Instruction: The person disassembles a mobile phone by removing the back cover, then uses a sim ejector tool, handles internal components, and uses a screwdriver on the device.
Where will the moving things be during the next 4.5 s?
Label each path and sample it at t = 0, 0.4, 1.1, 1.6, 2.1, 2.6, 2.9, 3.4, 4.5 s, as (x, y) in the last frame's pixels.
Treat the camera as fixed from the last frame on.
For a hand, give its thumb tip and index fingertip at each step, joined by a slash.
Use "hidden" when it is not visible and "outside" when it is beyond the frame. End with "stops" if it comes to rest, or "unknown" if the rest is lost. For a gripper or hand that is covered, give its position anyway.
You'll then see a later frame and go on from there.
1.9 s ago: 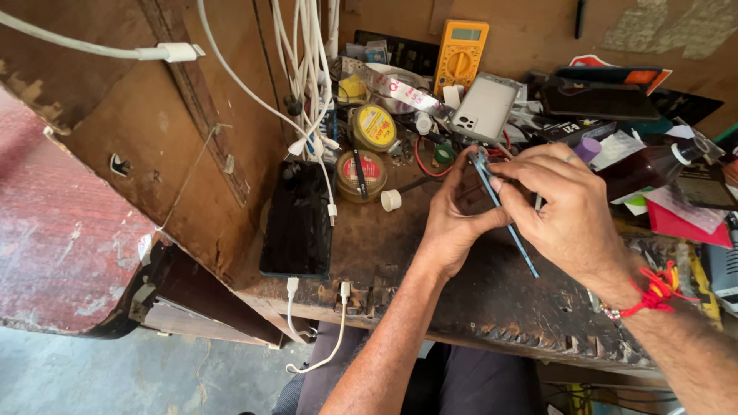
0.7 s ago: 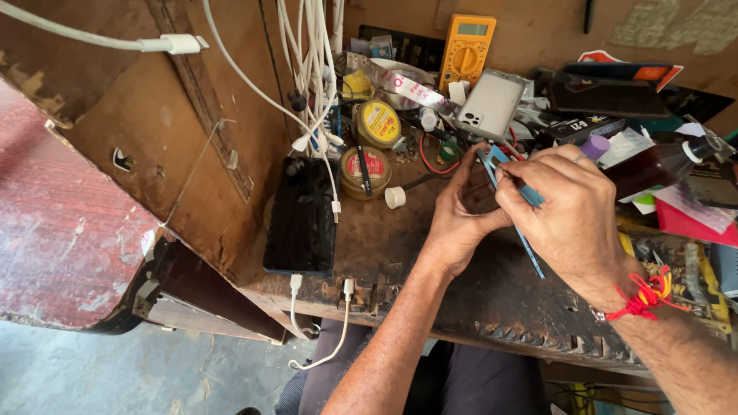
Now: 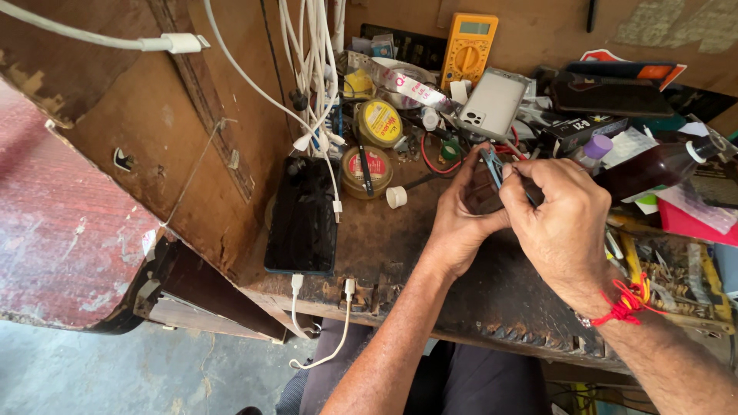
light blue smartphone: (498, 190) (497, 189) (497, 190) (495, 189) (512, 214) (512, 217) (507, 213) (504, 206) (476, 237)
phone back cover: (498, 171) (498, 169) (501, 171) (502, 173) (514, 184) (541, 207) (555, 182) (693, 158) (574, 251)
left hand: (522, 212)/(485, 143) (522, 212)/(486, 143) (524, 214)/(486, 143) (524, 215)/(487, 144) (523, 217)/(488, 145) (523, 213)/(489, 146) (518, 206)/(483, 142) (484, 185)/(485, 152) (439, 197)/(480, 206)
right hand: (508, 171)/(518, 167) (511, 169)/(521, 165) (514, 166)/(521, 161) (517, 163)/(523, 162) (524, 168)/(523, 153) (532, 228)/(524, 183) (562, 203)/(554, 162) (707, 161)/(680, 125) (600, 241)/(565, 234)

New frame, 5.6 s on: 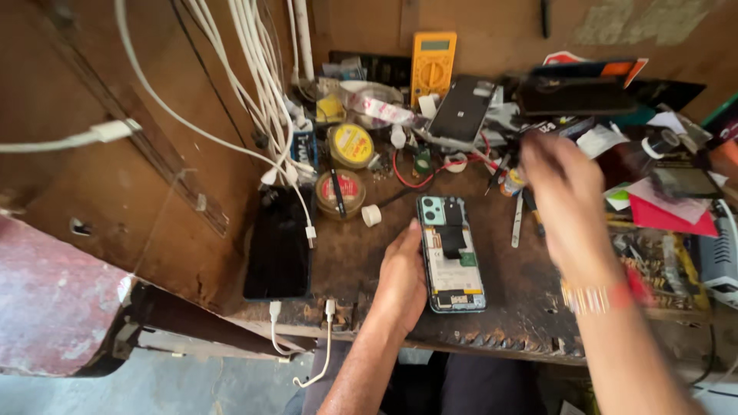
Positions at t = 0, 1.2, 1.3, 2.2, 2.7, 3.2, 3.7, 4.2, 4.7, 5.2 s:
light blue smartphone: (451, 254) (462, 248) (461, 246) (466, 236) (464, 223) (468, 238) (468, 242) (452, 231) (483, 225) (451, 274)
left hand: (413, 223)/(437, 221) (391, 227)/(449, 202) (394, 227)/(453, 199) (438, 215)/(441, 187) (452, 212)/(455, 183) (455, 218)/(463, 188) (456, 222)/(459, 191) (428, 220)/(437, 207) (430, 213)/(449, 181) (443, 233)/(461, 235)
right hand: (529, 159)/(523, 146) (495, 273)/(488, 254) (495, 273)/(486, 256) (500, 285)/(509, 254) (473, 283)/(486, 254) (477, 263)/(521, 183) (483, 273)/(501, 214) (484, 267)/(497, 241) (508, 251)/(508, 237) (497, 268)/(474, 246)

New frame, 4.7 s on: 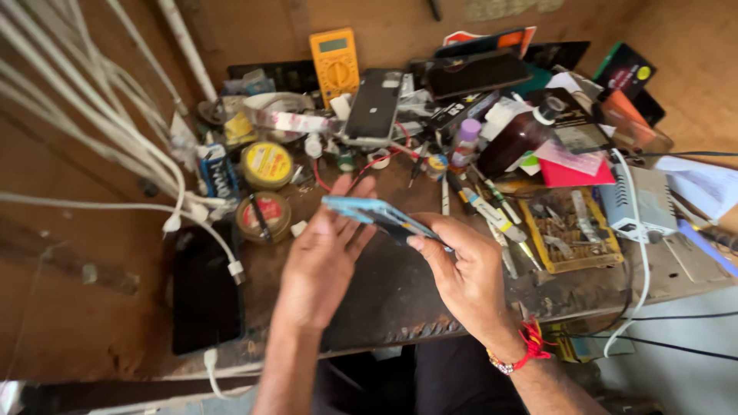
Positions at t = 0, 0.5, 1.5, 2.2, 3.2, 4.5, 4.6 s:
light blue smartphone: (386, 219) (369, 272) (371, 242) (372, 219) (359, 198) stops
metal SIM ejector pin: hidden hidden hidden (500, 227) (407, 209) (389, 243) (388, 245)
left hand: (326, 222)/(346, 182) (357, 232)/(378, 229) (348, 223)/(356, 208) (347, 206)/(355, 200) (349, 178)/(355, 173) (353, 178)/(358, 165) (353, 179)/(360, 165)
right hand: (413, 240)/(413, 225) (408, 257)/(379, 243) (497, 245)/(497, 230) (501, 221)/(503, 217) (425, 210)/(426, 197) (401, 228)/(401, 221) (398, 229)/(399, 220)

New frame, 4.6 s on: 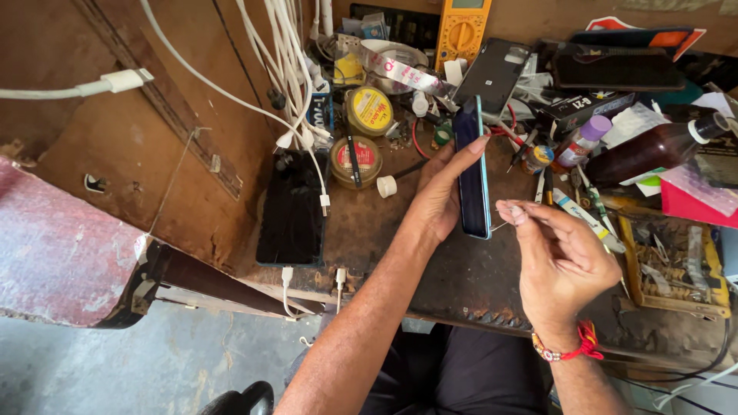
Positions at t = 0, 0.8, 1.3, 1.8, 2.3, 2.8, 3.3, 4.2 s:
light blue smartphone: (472, 168) (474, 169) (477, 170) (478, 170) (480, 169) (483, 172) (492, 174) (474, 177)
metal SIM ejector pin: (504, 222) (494, 224) (493, 225) (494, 222) (495, 223) (515, 222) (552, 241) (531, 216)
left hand: (477, 146)/(483, 135) (481, 147)/(482, 137) (487, 149)/(484, 141) (487, 149)/(485, 142) (495, 148)/(491, 140) (498, 151)/(492, 146) (519, 153)/(502, 141) (503, 157)/(475, 149)
right hand: (522, 209)/(525, 200) (514, 214)/(519, 208) (509, 212)/(516, 213) (513, 214)/(520, 212) (514, 213)/(522, 212) (537, 210)/(543, 207) (561, 227)/(564, 214) (536, 231)/(533, 221)

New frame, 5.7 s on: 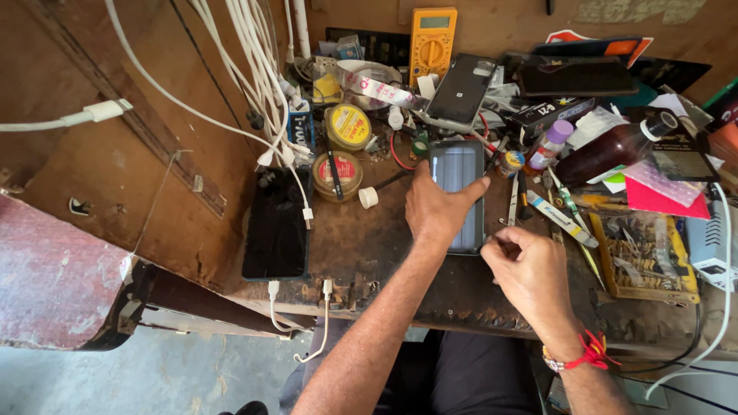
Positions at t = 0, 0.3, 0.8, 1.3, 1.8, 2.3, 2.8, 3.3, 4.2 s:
light blue smartphone: (458, 198) (452, 194) (452, 194) (451, 193) (451, 194) (425, 209) (427, 213) (427, 208) (430, 200)
SIM card tray: hidden hidden (482, 238) (487, 233) (496, 230) (490, 100) (460, 95) (458, 103) (458, 103)
left hand: (486, 181)/(431, 165) (480, 174)/(435, 164) (481, 175)/(437, 165) (481, 173)/(433, 161) (480, 174)/(433, 165) (447, 185)/(429, 183) (453, 190)/(421, 177) (445, 183)/(430, 179) (401, 163)/(441, 164)
right hand: (490, 244)/(491, 245) (492, 238)/(485, 239) (486, 234)/(484, 241) (494, 230)/(491, 242) (514, 229)/(503, 236) (494, 95)/(502, 119) (471, 91)/(485, 89) (498, 100)/(490, 113) (496, 259)/(504, 234)

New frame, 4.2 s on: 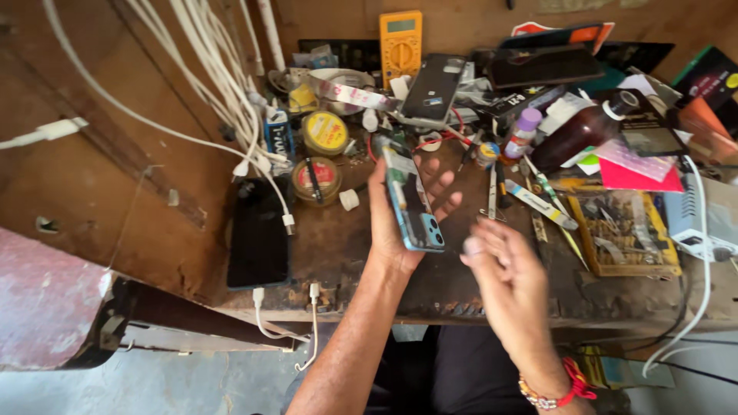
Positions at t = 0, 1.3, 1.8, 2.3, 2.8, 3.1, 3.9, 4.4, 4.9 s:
light blue smartphone: (409, 196) (433, 222) (429, 238) (422, 221) (429, 227) stops
left hand: (378, 162)/(417, 161) (372, 218)/(398, 201) (414, 228)/(424, 224) (403, 225)/(399, 205) (418, 236)/(404, 210) (414, 243)/(413, 216) (396, 197)/(401, 182) (359, 145)/(362, 143) (357, 148)/(358, 141)
right hand: (475, 246)/(482, 222) (485, 233)/(487, 206) (461, 221)/(463, 191) (439, 246)/(453, 212) (443, 244)/(464, 210) (444, 240)/(465, 204) (452, 219)/(457, 202) (454, 212)/(461, 197) (455, 214)/(462, 198)

